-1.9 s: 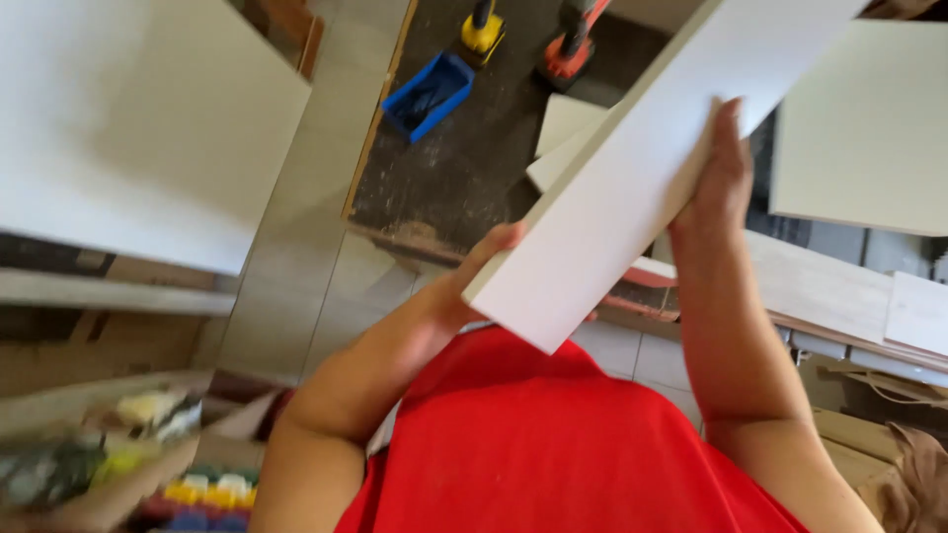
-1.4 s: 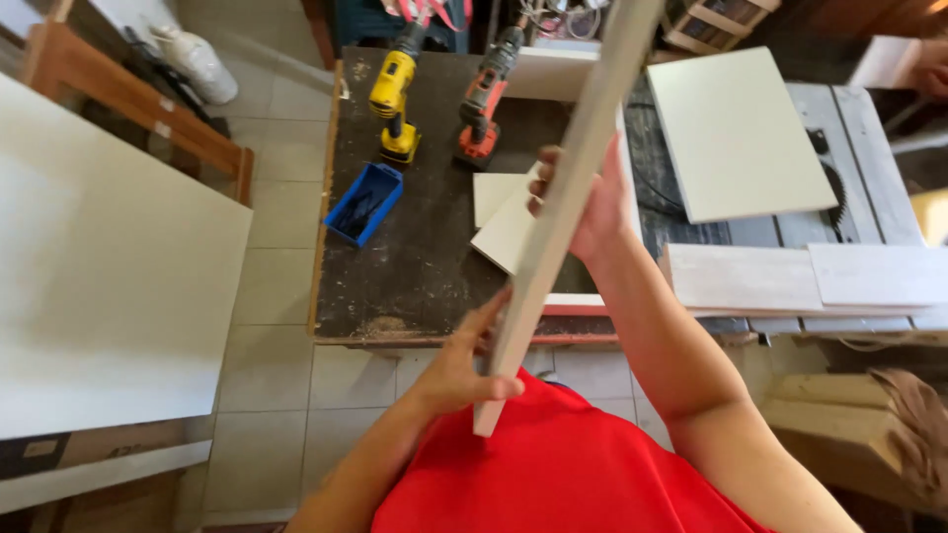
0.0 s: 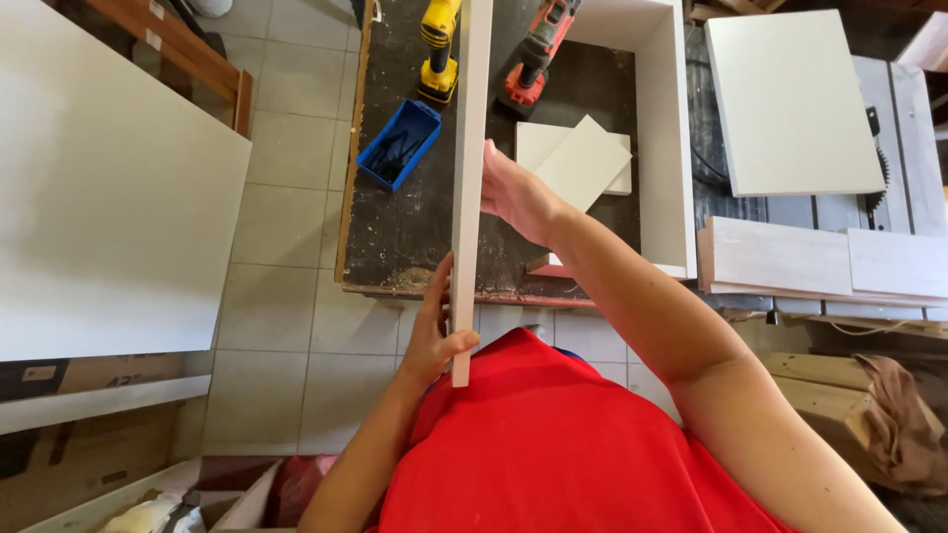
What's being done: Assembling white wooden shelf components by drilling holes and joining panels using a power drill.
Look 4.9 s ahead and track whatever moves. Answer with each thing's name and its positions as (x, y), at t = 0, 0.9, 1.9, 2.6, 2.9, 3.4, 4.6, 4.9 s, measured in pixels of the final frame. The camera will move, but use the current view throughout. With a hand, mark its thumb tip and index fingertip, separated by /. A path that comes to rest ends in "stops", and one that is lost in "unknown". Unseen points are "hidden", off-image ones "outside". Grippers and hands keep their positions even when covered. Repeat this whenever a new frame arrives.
long white wooden panel: (472, 155) (526, 97) (529, 116) (531, 82) (539, 80) (551, 73) (575, 63) (596, 39)
orange and gray power drill: (542, 41) (544, 39) (498, 70) stops
small white wooden board: (584, 164) (584, 164) (584, 164) (584, 164) (584, 164) (588, 174) (659, 122) (609, 168)
left hand: (491, 339)/(453, 255) (517, 263)/(489, 231) (551, 227)/(503, 209) (542, 223)/(516, 200) (548, 222)/(523, 211) (555, 223)/(522, 187) (564, 197)/(525, 175) (560, 181)/(550, 183)
right hand: (495, 143)/(454, 148) outside/(555, 17) (497, 37)/(495, 56) (480, 66)/(484, 76) (502, 55)/(502, 68) (609, 161)/(629, 127) (662, 163)/(624, 119) (655, 148)/(606, 145)

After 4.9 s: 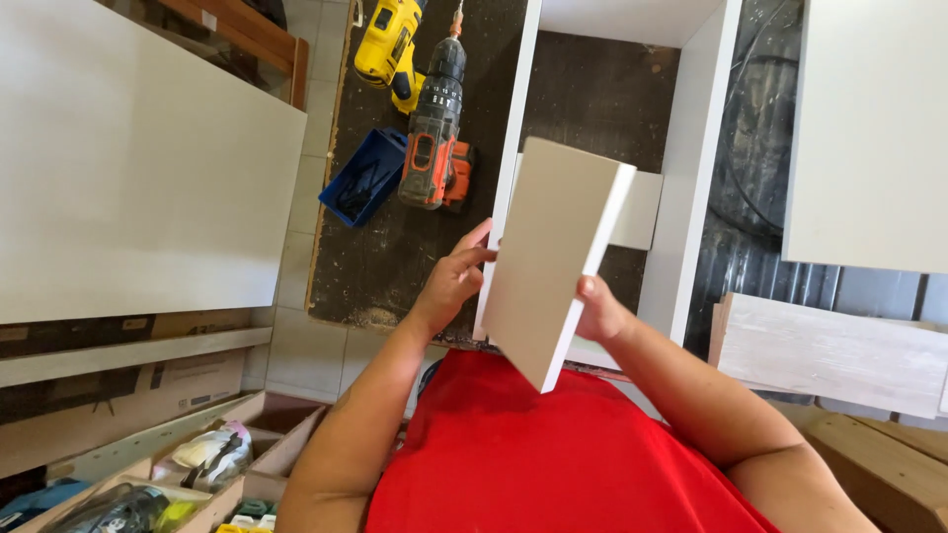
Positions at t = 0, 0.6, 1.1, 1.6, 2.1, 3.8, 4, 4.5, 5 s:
long white wooden panel: (512, 126) (473, 145) (473, 145) (473, 145) (473, 145) (499, 135) (496, 138) (482, 166) (496, 204)
small white wooden board: (554, 259) (491, 286) (486, 299) (465, 304) (355, 351) (387, 58) hidden hidden hidden
small white wooden board: (634, 209) (634, 209) (558, 202) (615, 216) (330, 317) (317, 57) hidden hidden hidden
left hand: (488, 272)/(500, 254) (463, 290)/(463, 292) (457, 308)/(458, 308) (426, 326)/(431, 320) (317, 359)/(339, 344) (344, 55)/(339, 34) (354, 134)/(355, 115) (380, 273)/(385, 254) (500, 316)/(499, 279)
right hand: (575, 274)/(523, 254) (576, 251)/(577, 155) (601, 251)/(607, 190) (608, 295)/(632, 234) (401, 382)/(381, 298) (497, 330)/(485, 319) (486, 328)/(479, 318) (490, 326)/(481, 322) (506, 350)/(512, 337)

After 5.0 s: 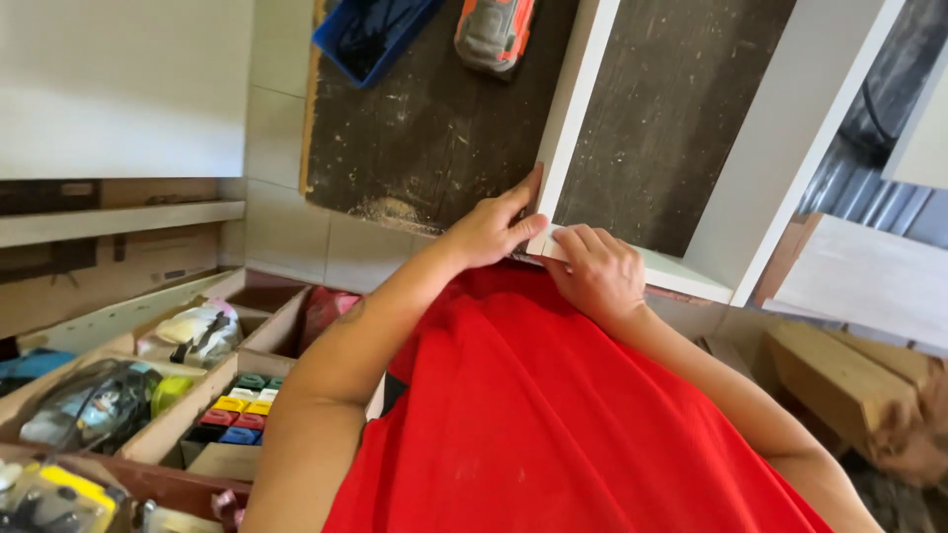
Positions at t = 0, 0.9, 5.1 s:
long white wooden panel: (582, 67) (551, 74) (600, 82)
left hand: (549, 218)/(547, 171) (548, 212)/(558, 153) (264, 204)/(264, 205)
right hand: (548, 257)/(558, 243) (526, 242)/(539, 191) (547, 215)/(586, 199)

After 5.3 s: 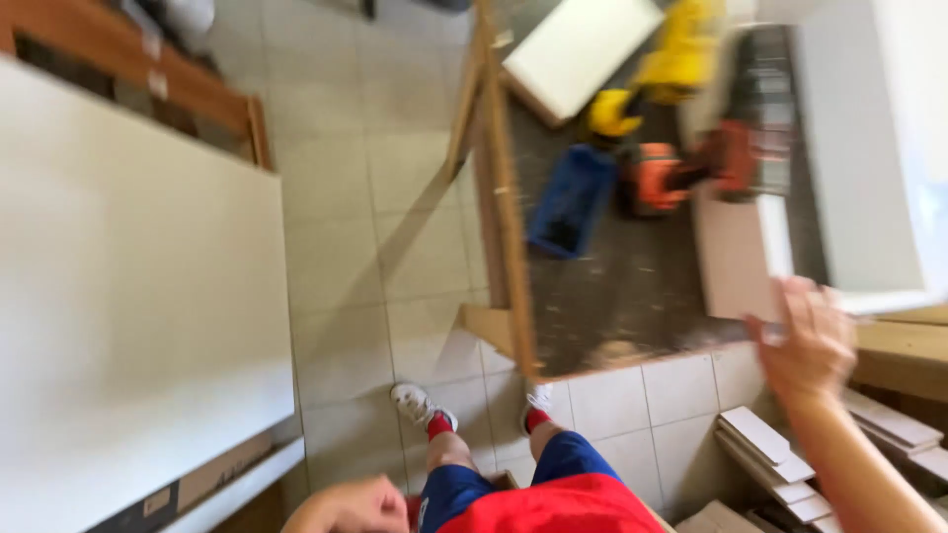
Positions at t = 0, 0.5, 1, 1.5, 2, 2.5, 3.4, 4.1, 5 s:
long white wooden panel: (736, 185) (775, 159) (760, 185) (749, 182) (756, 183) (762, 184) (756, 183) (753, 180) (749, 177)
small brown shim strip: hidden hidden hidden (668, 339) (694, 313) (707, 301) (732, 277) (738, 250) (709, 315)
left hand: (407, 511)/(397, 515) outside (665, 465)/(674, 442) (674, 341)/(656, 318) (698, 316)/(682, 305) (731, 345)/(727, 301) (748, 294)/(733, 282) (802, 267)/(726, 252) (714, 306)/(684, 299)
right hand: (747, 313)/(783, 282) (769, 327)/(794, 285) (767, 327)/(774, 290) (758, 329)/(761, 289) (766, 333)/(768, 295) (770, 337)/(771, 291) (778, 328)/(774, 286) (778, 328)/(772, 291) (775, 335)/(765, 304)

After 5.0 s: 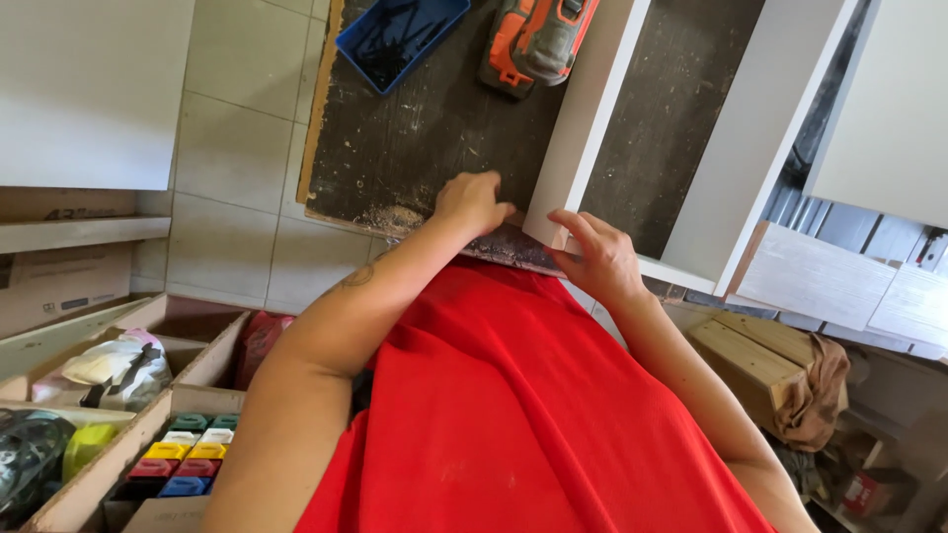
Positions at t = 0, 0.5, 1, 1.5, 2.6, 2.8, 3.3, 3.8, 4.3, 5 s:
left hand: (518, 208)/(502, 194) (500, 219)/(497, 219) (496, 230)/(496, 231) (494, 223)/(491, 217) (521, 227)/(523, 218) (524, 238)/(529, 213) (544, 248)/(551, 214) (566, 246)/(553, 224) stops
right hand: (553, 256)/(553, 219) (556, 255)/(553, 221) (557, 252)/(553, 222) (557, 251)/(554, 223) (555, 254)/(554, 222) (556, 254)/(555, 221) (561, 257)/(570, 212) (556, 252)/(566, 193) stops

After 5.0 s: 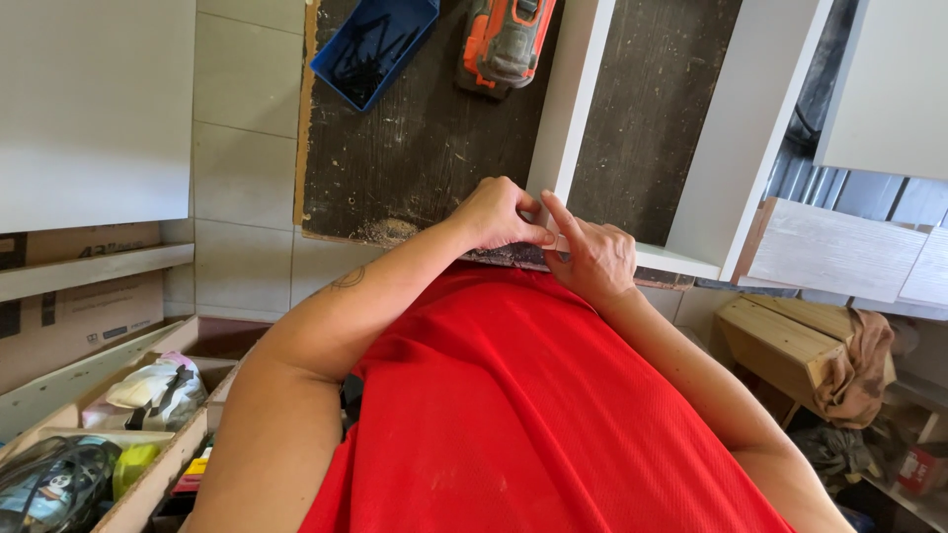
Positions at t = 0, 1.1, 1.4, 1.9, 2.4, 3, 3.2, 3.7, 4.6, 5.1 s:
long white wooden panel: (575, 74) (580, 71) (573, 96) (575, 96) (579, 107) (578, 106) (577, 103) (586, 117) stops
orange and gray power drill: (508, 41) (521, 17) (509, 30) (380, 229) (400, 230) (409, 230) (407, 234) (401, 238) (395, 226) (395, 223)
left hand: (558, 244)/(549, 224) (510, 89)/(491, 23) (517, 6)/(498, 14) (384, 265)/(392, 246) (403, 255)/(415, 256) (414, 271)/(415, 269) (410, 276)/(409, 279) (408, 274)/(410, 278) (405, 260)/(390, 268) (406, 260)/(385, 268)
right hand: (550, 248)/(548, 194) (541, 253)/(547, 204) (542, 249)/(549, 207) (551, 254)/(548, 206) (558, 253)/(556, 212) (548, 250)/(549, 207) (541, 248)/(546, 206) (563, 258)/(552, 219) (559, 245)/(545, 214) (560, 237)/(544, 212)

